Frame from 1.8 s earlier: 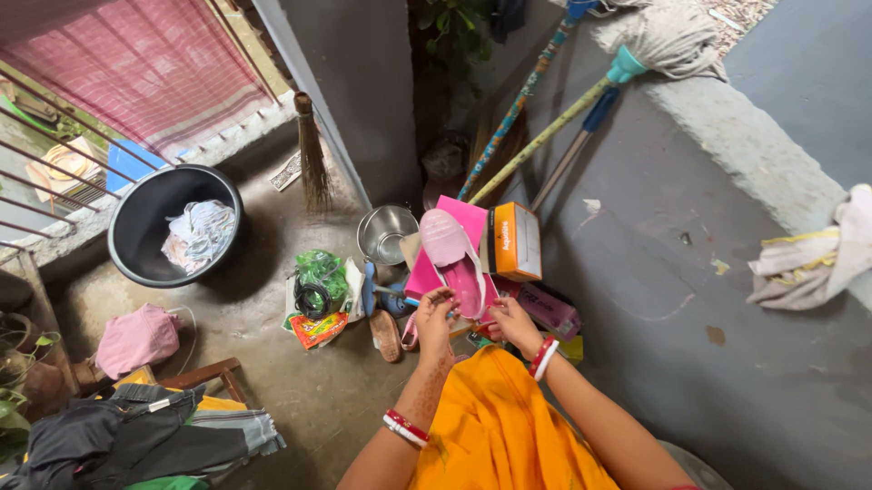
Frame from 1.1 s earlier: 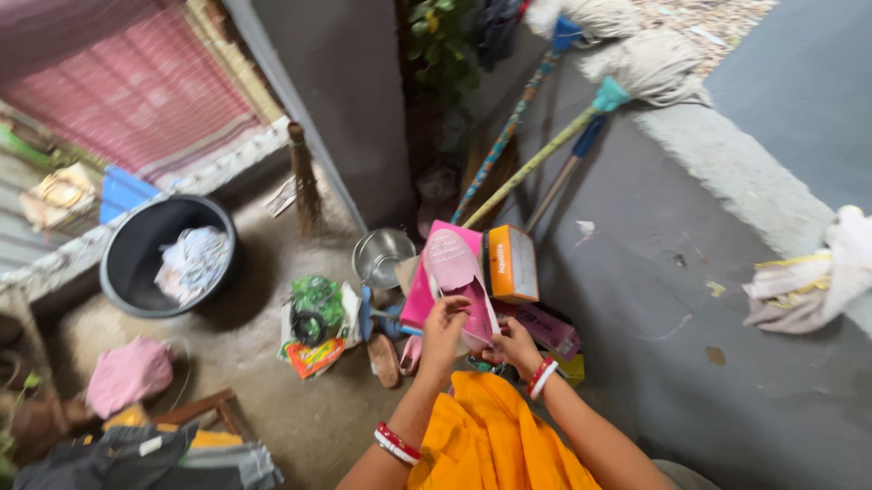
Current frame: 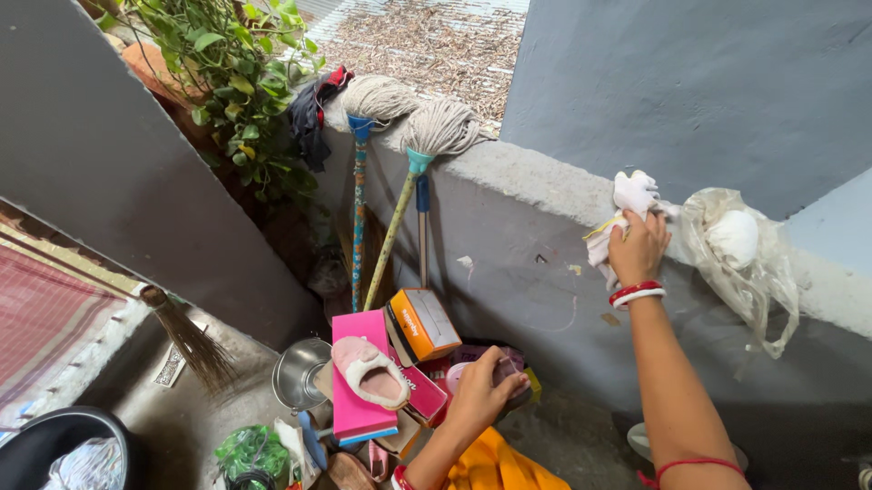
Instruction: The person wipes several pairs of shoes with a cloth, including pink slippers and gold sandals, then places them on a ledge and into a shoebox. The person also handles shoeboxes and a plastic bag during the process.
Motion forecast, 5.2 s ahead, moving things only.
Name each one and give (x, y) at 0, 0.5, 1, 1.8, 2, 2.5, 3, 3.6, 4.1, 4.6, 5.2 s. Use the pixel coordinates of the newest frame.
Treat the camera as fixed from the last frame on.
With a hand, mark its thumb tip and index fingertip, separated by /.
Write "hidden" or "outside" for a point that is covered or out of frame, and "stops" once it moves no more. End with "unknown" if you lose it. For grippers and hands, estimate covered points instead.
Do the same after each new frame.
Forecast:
mauve-pink slip-on shoe: (480, 377) (531, 372) (668, 464) outside outside outside outside outside outside outside outside
off-white cloth with yellow trim: (624, 225) (617, 337) (688, 434) outside outside outside outside outside outside outside outside
left hand: (525, 376)/(506, 366) (544, 358)/(540, 355) (645, 427)/(654, 409) outside (776, 468)/(795, 467) outside outside outside outside outside outside
right hand: (615, 226)/(624, 209) (659, 330)/(686, 305) (679, 466)/(696, 437) outside outside outside outside outside outside outside outside

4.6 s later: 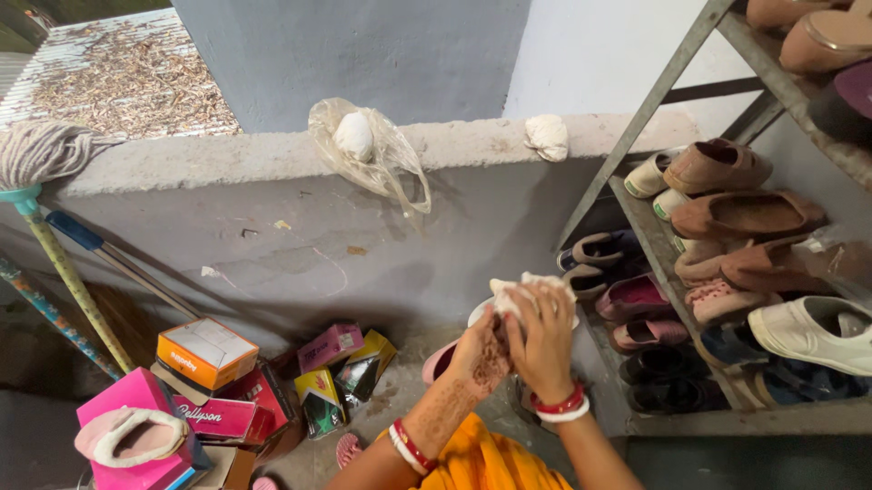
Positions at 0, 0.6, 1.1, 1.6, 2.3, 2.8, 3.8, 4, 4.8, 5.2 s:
mauve-pink slip-on shoe: (470, 340) (484, 338) (466, 371) (491, 317) (480, 293) (498, 290) (500, 341) (480, 323) (475, 314) (461, 331)
off-white cloth with yellow trim: (529, 297) (595, 306) (461, 340) (534, 282) (518, 314) (555, 275) (578, 294) (532, 305) (565, 332) (527, 316)
left hand: (487, 307)/(520, 304) (503, 336)/(508, 335) (523, 378)/(526, 360) (474, 308)/(506, 308) (469, 297)/(469, 292) (478, 287)/(500, 282) (512, 333)/(509, 333) (512, 335)/(513, 328) (489, 321)/(487, 312) (506, 325)/(509, 315)
right hand: (508, 316)/(508, 289) (597, 330)/(626, 305) (497, 363)/(473, 342) (530, 336)/(519, 311) (506, 364)/(507, 330) (561, 317)/(573, 278) (588, 312)/(580, 279) (559, 339)/(546, 305) (586, 349)/(577, 317) (535, 361)/(518, 333)

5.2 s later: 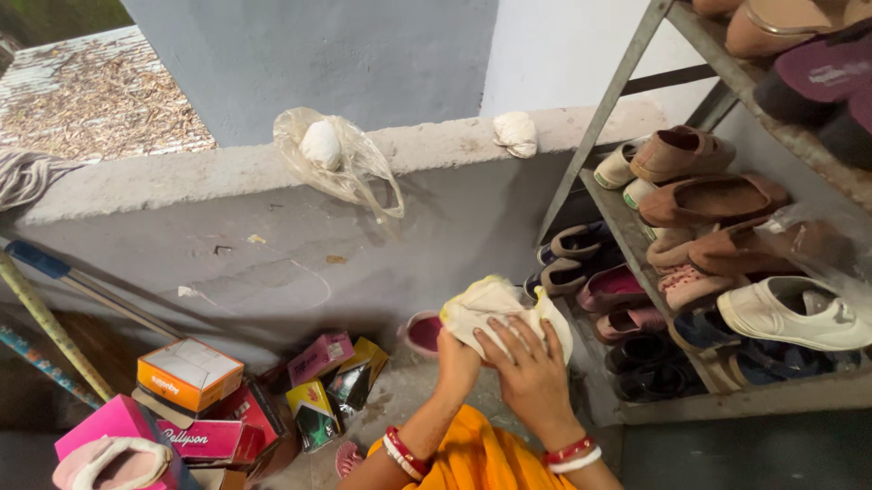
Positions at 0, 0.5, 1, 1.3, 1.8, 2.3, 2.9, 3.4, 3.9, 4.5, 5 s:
mauve-pink slip-on shoe: (439, 332) (441, 335) (491, 306) (501, 278) (481, 242) (480, 225) (471, 235) (447, 267) (445, 267) (470, 262) (503, 268)
off-white cloth with yellow trim: (501, 313) (509, 313) (578, 348) (555, 353) (516, 216) (524, 302) (477, 337) (492, 232) (415, 162) stops
left hand: (483, 323)/(485, 313) (482, 323)/(485, 314) (481, 298)/(484, 292) (503, 320)/(499, 283) (486, 255)/(489, 232) (478, 229)/(482, 213) (472, 241)/(475, 225) (447, 268)/(452, 255) (445, 268)/(449, 256) (475, 267)/(478, 255) (512, 277)/(496, 265)
right hand: (511, 357)/(491, 331) (524, 361)/(513, 328) (585, 345)/(587, 316) (579, 319)/(576, 299) (499, 241)/(511, 199) (532, 291)/(536, 262) (481, 327)/(486, 307) (485, 209)/(503, 195) (450, 174)/(476, 142) (440, 298)/(449, 276) (440, 321)/(459, 302)

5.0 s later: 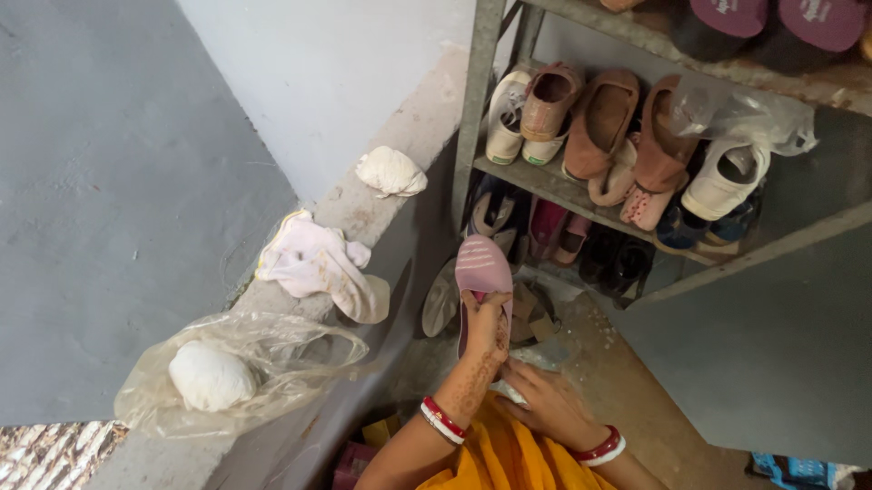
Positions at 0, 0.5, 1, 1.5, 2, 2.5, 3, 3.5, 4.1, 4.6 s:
mauve-pink slip-on shoe: (484, 293) (561, 293) (583, 248) (574, 236) hidden hidden hidden hidden hidden hidden
left hand: (506, 298)/(468, 290) (562, 317)/(552, 290) (579, 300)/(567, 278) (578, 279)/(564, 261) (505, 333)/(498, 317) outside outside outside outside outside
right hand: (503, 404)/(500, 370) (548, 369)/(549, 356) (572, 270)/(581, 263) (571, 253)/(567, 236) (510, 313)/(503, 309) outside outside outside outside outside

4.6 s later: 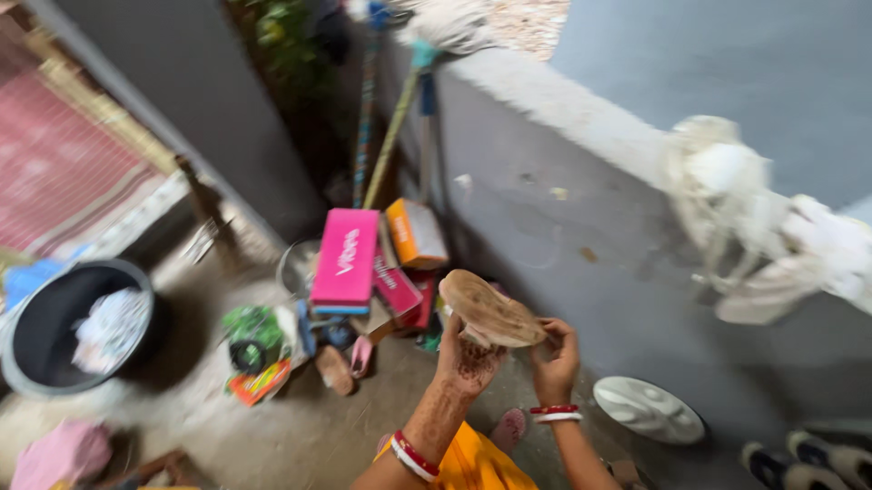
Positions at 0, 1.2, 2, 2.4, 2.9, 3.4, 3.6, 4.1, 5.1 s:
off-white cloth with yellow trim: (804, 265) (819, 337) (790, 383) (679, 377) (685, 362) (741, 397) (700, 349) (773, 443) (681, 378)
pink slipper with white fuzzy trim: (490, 309) (653, 353) (674, 368) (654, 357) (678, 349) (663, 366) (665, 357) (690, 366) (697, 387)
left hand: (458, 308)/(489, 302) (635, 348)/(642, 350) (649, 359)/(661, 363) (624, 343)/(642, 349) (646, 351)/(663, 351) (626, 342)/(657, 356) (629, 342)/(656, 358) (666, 362)/(670, 361) (675, 439)/(695, 414)
right hand: (527, 337)/(542, 325) (858, 367)/outside (817, 405)/(859, 385) (714, 413)/(720, 379) (685, 399)/(680, 371) (784, 412)/(819, 383) (712, 391)/(735, 353) (829, 469)/(846, 441) (695, 407)/(687, 363)

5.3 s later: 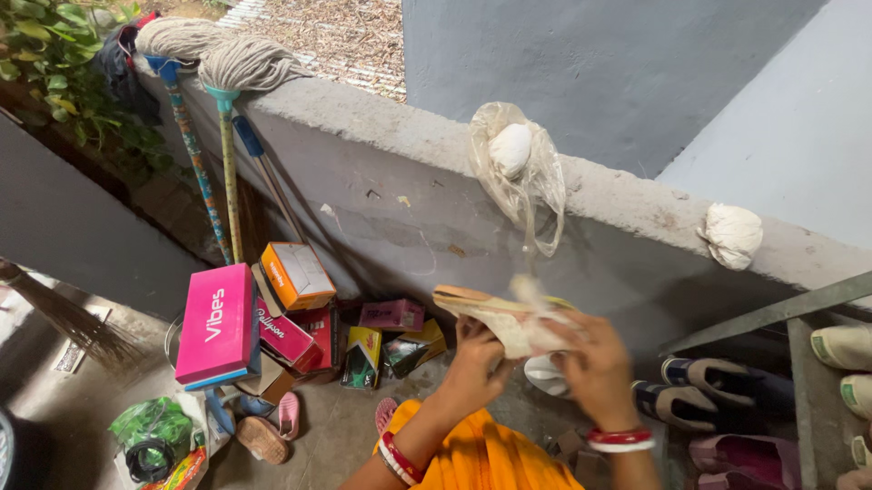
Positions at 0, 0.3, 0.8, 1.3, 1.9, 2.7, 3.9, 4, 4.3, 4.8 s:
off-white cloth with yellow trim: (542, 316) (611, 312) (591, 358) (526, 305) (549, 355) (545, 263) (581, 338) (596, 334) (564, 305) (601, 333)
pink slipper with white fuzzy trim: (500, 318) (501, 316) (493, 306) (511, 308) (514, 311) (505, 307) (514, 302) (515, 305) (526, 308) (559, 315)
left hand: (514, 363)/(523, 353) (511, 358)/(518, 349) (496, 331)/(499, 317) (485, 323)/(502, 303) (480, 312)/(508, 299) (507, 319)/(510, 327) (493, 322)/(508, 316) (495, 323)/(511, 319) (510, 326)/(526, 324) (529, 318)/(547, 312)
right hand: (572, 348)/(546, 317) (621, 351)/(625, 312) (624, 345)/(629, 313) (524, 351)/(504, 326) (521, 366)/(558, 324) (544, 278)/(549, 244) (607, 320)/(619, 294) (615, 310)/(629, 282) (563, 334)/(575, 296) (604, 330)/(621, 295)

